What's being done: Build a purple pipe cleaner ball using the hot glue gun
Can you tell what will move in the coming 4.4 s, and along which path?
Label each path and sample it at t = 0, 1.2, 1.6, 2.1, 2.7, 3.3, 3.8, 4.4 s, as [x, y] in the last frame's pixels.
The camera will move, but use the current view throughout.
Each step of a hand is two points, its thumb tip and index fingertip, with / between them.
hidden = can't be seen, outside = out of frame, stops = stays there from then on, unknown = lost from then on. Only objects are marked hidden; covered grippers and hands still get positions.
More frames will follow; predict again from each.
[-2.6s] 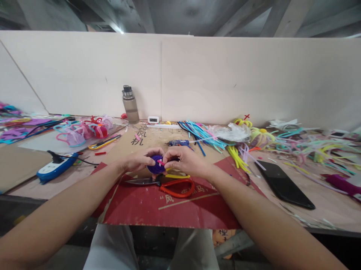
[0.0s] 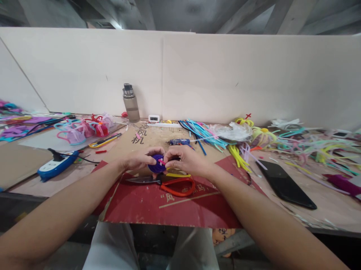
purple pipe cleaner ball: [157, 164] [157, 163] [158, 164] [158, 163] [159, 165] [159, 167] [163, 149] [162, 145]
left hand: [157, 165]/[165, 160] [156, 163]/[165, 159] [157, 163]/[165, 159] [158, 161]/[165, 158] [159, 161]/[166, 159] [162, 164]/[166, 161] [161, 147]/[166, 143] [167, 148]/[169, 139]
right hand: [165, 166]/[166, 167] [165, 165]/[166, 165] [166, 165]/[167, 165] [167, 164]/[167, 164] [169, 165]/[169, 164] [169, 166]/[169, 165] [171, 150]/[172, 151] [168, 148]/[169, 148]

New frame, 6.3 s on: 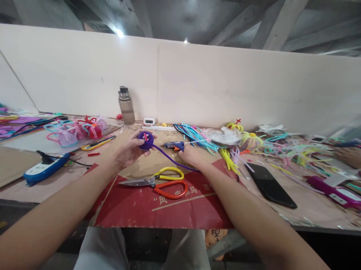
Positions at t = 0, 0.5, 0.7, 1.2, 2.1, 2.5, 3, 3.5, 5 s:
purple pipe cleaner ball: [146, 140] [144, 140] [142, 139] [140, 139] [141, 138] [141, 139] [141, 139] [141, 140] [151, 148]
blue hot glue gun: [177, 147] [180, 126] [179, 126] [173, 130] [169, 133] [169, 133] [169, 133] [170, 133] hidden
left hand: [145, 142]/[150, 134] [144, 140]/[148, 134] [143, 140]/[146, 134] [142, 139]/[144, 134] [143, 139]/[144, 133] [143, 139]/[145, 133] [143, 139]/[145, 134] [143, 140]/[146, 133] [154, 148]/[156, 144]
right hand: [182, 152]/[181, 150] [183, 132]/[184, 137] [179, 135]/[182, 134] [174, 141]/[175, 140] [171, 145]/[173, 144] [171, 145]/[173, 144] [171, 145]/[173, 144] [172, 144]/[175, 144] [163, 150]/[161, 152]

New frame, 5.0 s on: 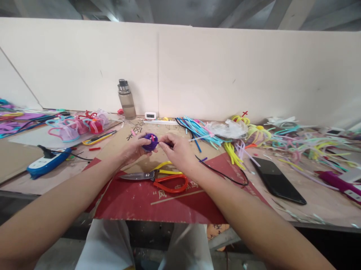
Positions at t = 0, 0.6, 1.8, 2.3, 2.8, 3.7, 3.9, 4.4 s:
purple pipe cleaner ball: [149, 142] [150, 143] [151, 148] [151, 154] [151, 156] [157, 145] stops
left hand: [152, 142]/[155, 138] [153, 143]/[156, 140] [153, 148]/[157, 145] [152, 154]/[161, 148] [152, 155]/[160, 147] [156, 146]/[160, 139] stops
right hand: [162, 144]/[159, 146] [163, 144]/[160, 148] [163, 146]/[163, 150] [161, 150]/[158, 148] [161, 153]/[152, 150] [164, 147]/[162, 143] stops

